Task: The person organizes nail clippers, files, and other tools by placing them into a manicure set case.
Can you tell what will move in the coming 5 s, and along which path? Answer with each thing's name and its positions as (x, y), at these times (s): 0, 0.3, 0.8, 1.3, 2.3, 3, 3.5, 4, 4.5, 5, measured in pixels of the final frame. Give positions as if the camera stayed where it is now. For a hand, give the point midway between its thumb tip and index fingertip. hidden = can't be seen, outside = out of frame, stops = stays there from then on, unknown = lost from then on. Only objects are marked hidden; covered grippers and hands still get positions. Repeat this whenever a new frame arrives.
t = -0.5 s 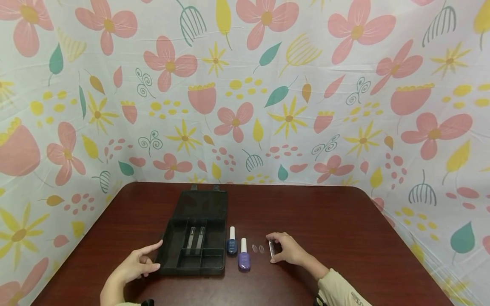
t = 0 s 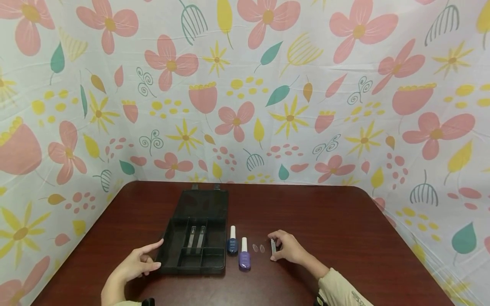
small silver nail clipper: (273, 249) (274, 250) (273, 250) (268, 247) (254, 236) (238, 226) (227, 224) (218, 227) (214, 231) (213, 234)
right hand: (277, 248) (277, 248) (278, 244) (276, 238) (264, 229) (247, 219) (238, 216) (229, 220) (224, 225) (223, 229)

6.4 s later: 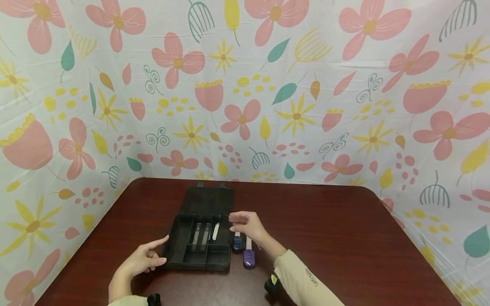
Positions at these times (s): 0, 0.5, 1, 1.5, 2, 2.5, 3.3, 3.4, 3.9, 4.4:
right hand: (238, 222) (251, 226) (263, 233) (270, 239) (273, 244) stops

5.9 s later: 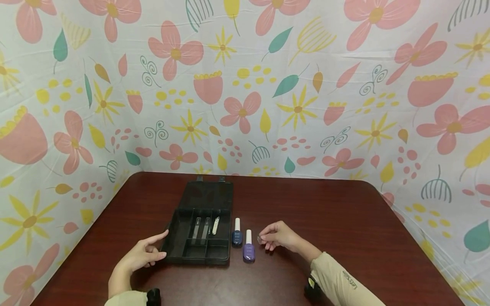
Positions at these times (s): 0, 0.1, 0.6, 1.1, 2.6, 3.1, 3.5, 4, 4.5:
clear artificial nail tip: (263, 238) (262, 237) (255, 233) (245, 234) (217, 242) hidden hidden hidden hidden
right hand: (268, 239) (268, 238) (261, 231) (252, 230) (225, 240) (235, 235) (248, 229) (261, 231) (267, 235)

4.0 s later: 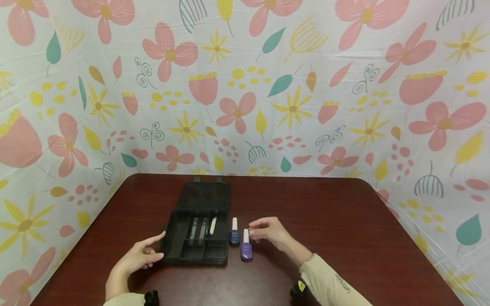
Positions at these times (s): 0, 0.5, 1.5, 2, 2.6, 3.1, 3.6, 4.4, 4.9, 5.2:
right hand: (258, 230) (264, 234) (264, 239) (264, 240) (264, 240) (264, 240) (264, 241) (263, 241) (264, 239) (263, 237)

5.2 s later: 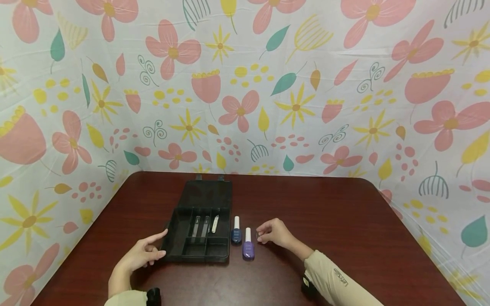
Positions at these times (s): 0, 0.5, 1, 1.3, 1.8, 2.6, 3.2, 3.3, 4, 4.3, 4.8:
clear artificial nail tip: (260, 235) (254, 232) (240, 234) (229, 237) (221, 241) (220, 247) stops
right hand: (265, 236) (260, 232) (247, 233) (237, 236) (231, 240) (237, 238) (251, 238) (253, 239) (255, 245) (253, 248) (255, 240)

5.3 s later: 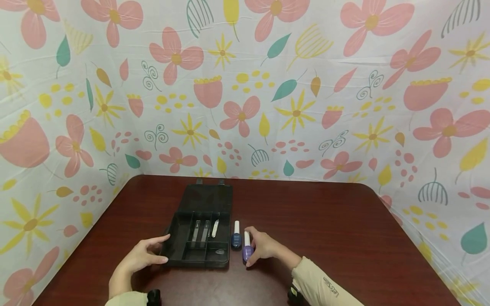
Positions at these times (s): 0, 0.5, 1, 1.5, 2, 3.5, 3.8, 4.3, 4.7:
purple nail polish bottle: (247, 250) (249, 248) (246, 241) (243, 231) (228, 225) (186, 219) (179, 225) (176, 230) (176, 229)
right hand: (254, 247) (255, 247) (253, 238) (252, 219) (240, 214) (203, 208) (196, 212) (191, 217) (191, 215)

